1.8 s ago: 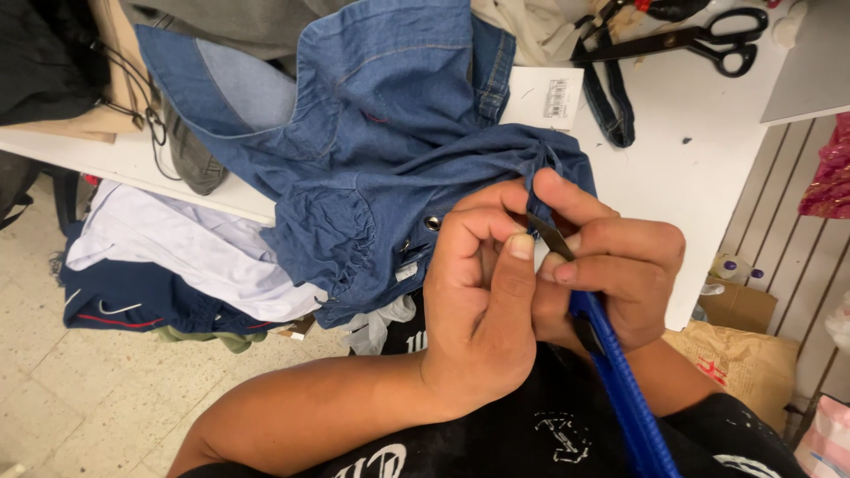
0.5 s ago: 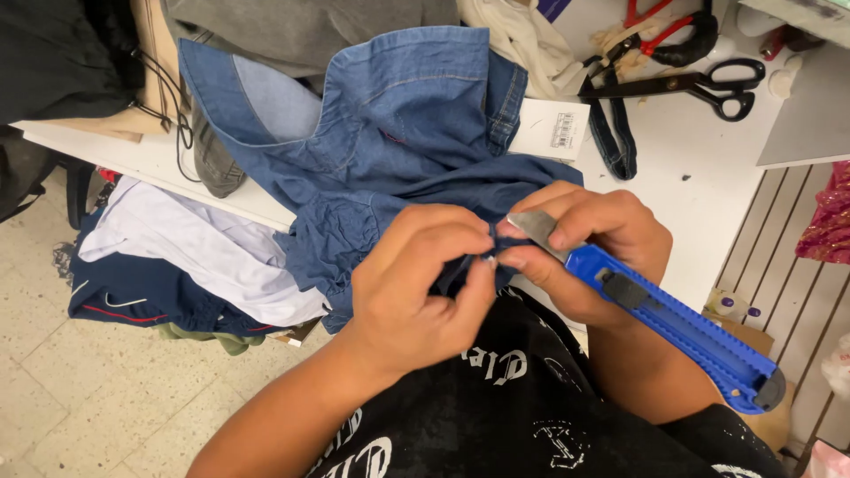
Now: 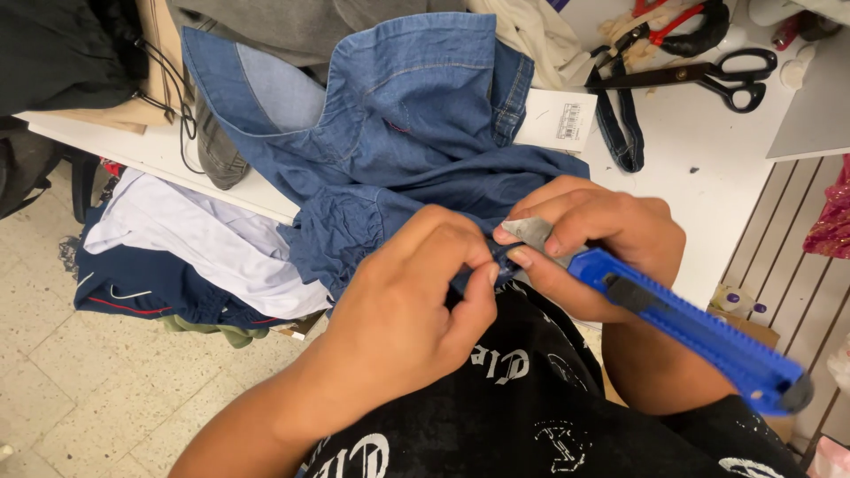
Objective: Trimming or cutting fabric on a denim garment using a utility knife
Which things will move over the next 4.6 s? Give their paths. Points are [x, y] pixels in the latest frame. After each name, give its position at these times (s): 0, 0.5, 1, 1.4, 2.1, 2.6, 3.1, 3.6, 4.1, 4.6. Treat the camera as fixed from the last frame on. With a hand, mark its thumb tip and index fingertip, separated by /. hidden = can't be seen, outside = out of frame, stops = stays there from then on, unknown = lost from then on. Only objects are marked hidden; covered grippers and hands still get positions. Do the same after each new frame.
blue utility knife: [660, 305] [634, 367] [626, 369] [632, 374] [633, 373] [632, 366] [680, 366] [636, 310] [615, 307] [597, 286]
left hand: [486, 268]/[479, 267] [509, 246]/[508, 254] [527, 261]/[528, 264] [536, 266]/[538, 271] [557, 270]/[555, 276] [559, 269]/[562, 273] [528, 264]/[532, 265] [448, 264]/[447, 274] [463, 245]/[463, 226] [334, 168]/[370, 182]
right hand: [512, 256]/[549, 250] [574, 296]/[590, 277] [564, 296]/[604, 308] [573, 318]/[627, 319] [587, 306]/[634, 326] [581, 293]/[636, 309] [621, 312]/[653, 304] [503, 276]/[548, 258] [484, 248]/[524, 242] [448, 270]/[481, 249]

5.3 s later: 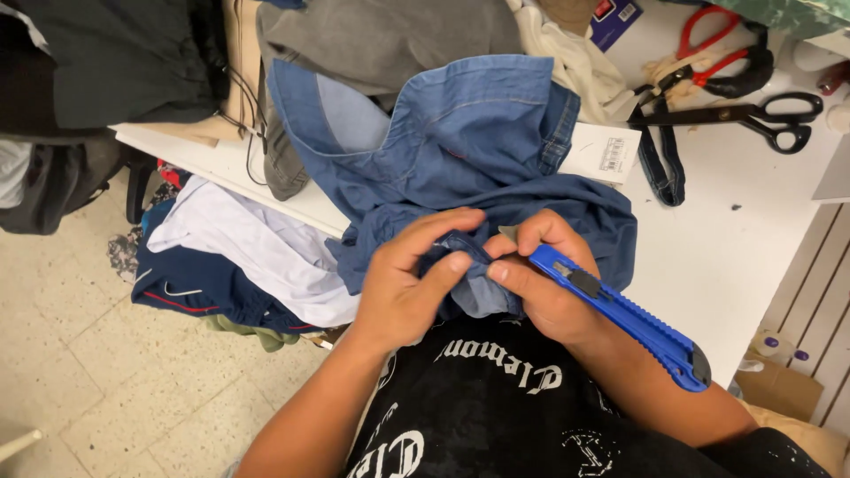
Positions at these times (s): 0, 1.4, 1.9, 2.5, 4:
blue utility knife: [606, 303] [600, 338] [608, 332] [619, 353] [613, 349]
left hand: [467, 254]/[475, 221] [481, 277]/[475, 261] [484, 269]/[474, 265] [504, 261]/[507, 262] [505, 258]/[511, 271]
right hand: [488, 266]/[518, 255] [489, 273]/[523, 267] [494, 263]/[524, 269] [554, 295]/[572, 283] [555, 289]/[567, 277]

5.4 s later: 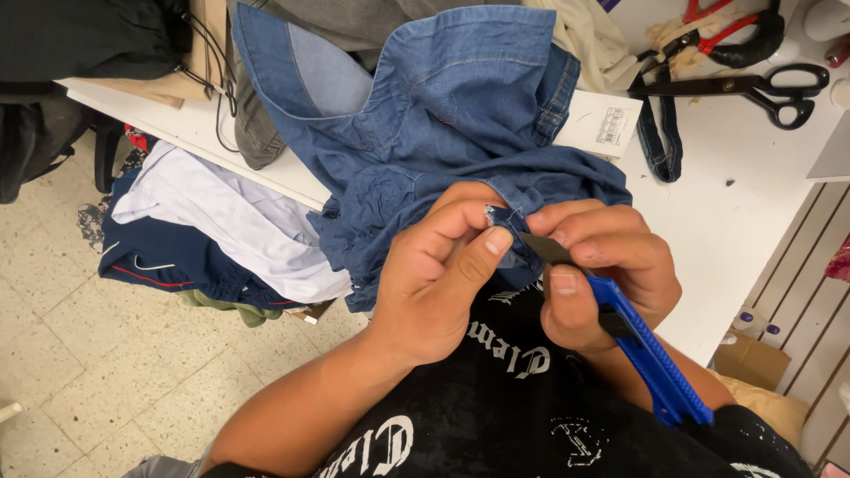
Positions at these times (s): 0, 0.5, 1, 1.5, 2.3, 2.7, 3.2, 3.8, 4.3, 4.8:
blue utility knife: [627, 329] [597, 340] [612, 343] [633, 324] [643, 329] [630, 335] [617, 329] [646, 321] [717, 266] [700, 303]
left hand: [500, 236]/[504, 237] [503, 240]/[510, 247] [509, 237]/[518, 243] [512, 241]/[511, 238] [512, 233]/[521, 247] [518, 239]/[514, 232] [519, 231]/[525, 227] [523, 223]/[526, 227] [529, 252]/[553, 246] [533, 245]/[564, 207]
right hand: [568, 270]/[585, 256] [542, 271]/[568, 263] [551, 273]/[570, 263] [567, 259]/[591, 248] [575, 267]/[597, 261] [573, 273]/[596, 264] [556, 255]/[580, 251] [547, 252]/[563, 251] [565, 239]/[574, 224] [588, 243]/[581, 221]

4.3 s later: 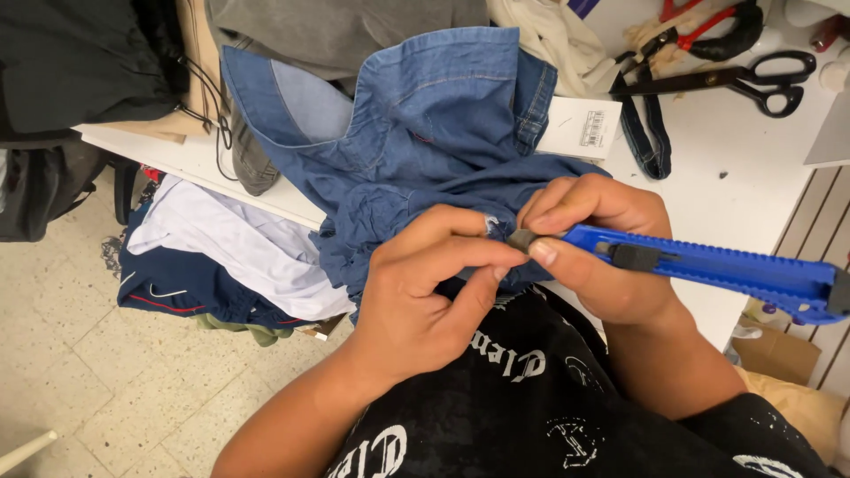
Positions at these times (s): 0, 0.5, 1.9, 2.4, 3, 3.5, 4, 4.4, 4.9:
blue utility knife: [677, 263] [664, 300] [633, 361] [657, 340] [659, 253] [657, 278] [654, 273] [680, 293] [625, 344]
left hand: [498, 260]/[519, 253] [502, 253]/[524, 216] [482, 270]/[546, 224] [476, 257]/[533, 218] [503, 270]/[496, 267] [488, 241]/[481, 261] [486, 237]/[512, 248] [487, 236]/[490, 263] [510, 226]/[520, 256]
right hand: [534, 246]/[541, 231] [555, 247]/[549, 227] [543, 282]/[542, 280] [551, 282]/[544, 268] [523, 240]/[553, 216] [519, 242]/[555, 219] [520, 233]/[553, 209] [556, 236]/[585, 209] [563, 279]/[584, 254]

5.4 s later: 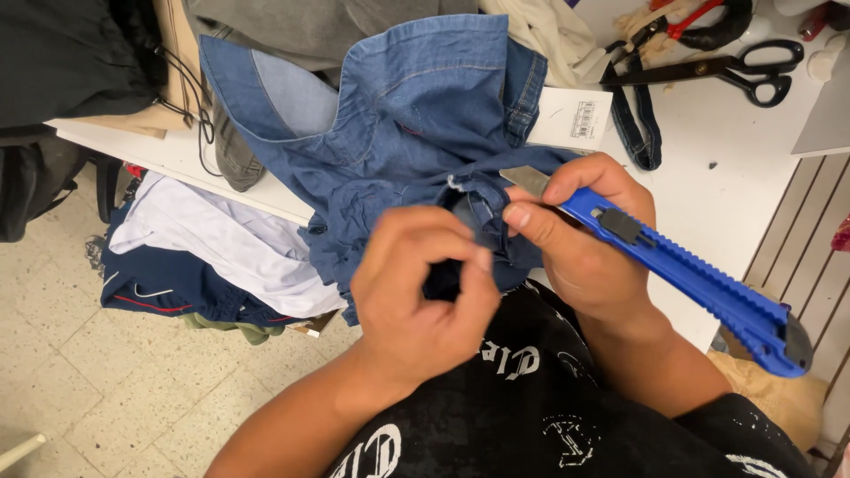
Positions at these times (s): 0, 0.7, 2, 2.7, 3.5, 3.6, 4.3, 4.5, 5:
blue utility knife: [660, 262] [627, 283] [621, 258] [601, 274] [646, 351] [625, 347] [575, 324] [580, 321] [578, 308]
left hand: [478, 245]/[478, 250] [482, 222]/[481, 234] [460, 227]/[466, 225] [473, 219]/[480, 228] [476, 220]/[458, 236] [468, 223]/[448, 242] [474, 213]/[455, 234] [482, 211]/[453, 238] [481, 210]/[453, 236]
right hand: [510, 211]/[549, 201] [497, 232]/[544, 212] [496, 226]/[529, 202] [483, 229]/[517, 212] [554, 313]/[554, 294] [537, 309]/[539, 292] [516, 265]/[542, 259] [523, 262]/[550, 254] [518, 244]/[545, 240]

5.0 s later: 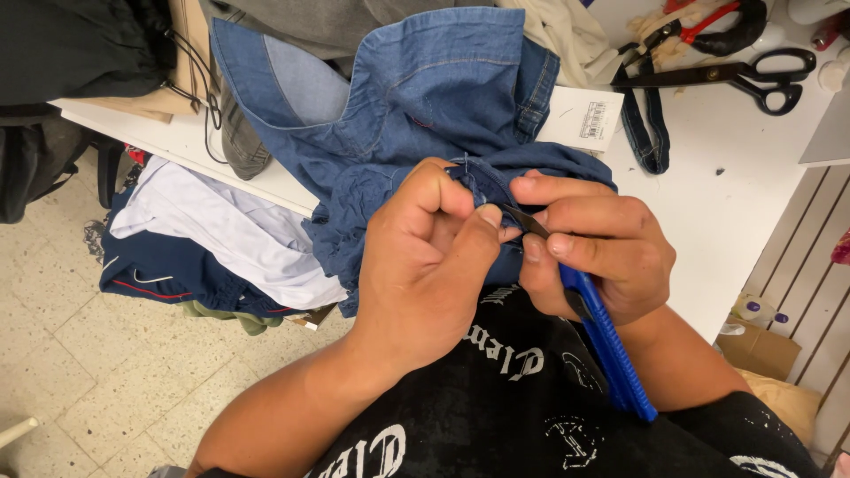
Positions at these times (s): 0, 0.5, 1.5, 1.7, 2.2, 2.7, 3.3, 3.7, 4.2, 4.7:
blue utility knife: [591, 312] [623, 304] [660, 292] [684, 239] [664, 237] [663, 265] [629, 343] [635, 344] [627, 355] [653, 361]
left hand: [498, 210]/[469, 235] [503, 221]/[474, 247] [504, 228]/[484, 248] [487, 221]/[478, 229] [498, 210]/[528, 200] [493, 212]/[484, 245] [499, 208]/[503, 243] [500, 236]/[495, 269] [499, 252]/[465, 278] [503, 266]/[460, 284]
right hand: [533, 246]/[561, 243] [548, 254]/[574, 249] [514, 229]/[558, 212] [538, 193]/[578, 179] [514, 214]/[561, 197] [524, 193]/[573, 189] [559, 291]/[548, 267] [572, 276]/[579, 264] [549, 280]/[573, 280] [583, 303]/[598, 294]

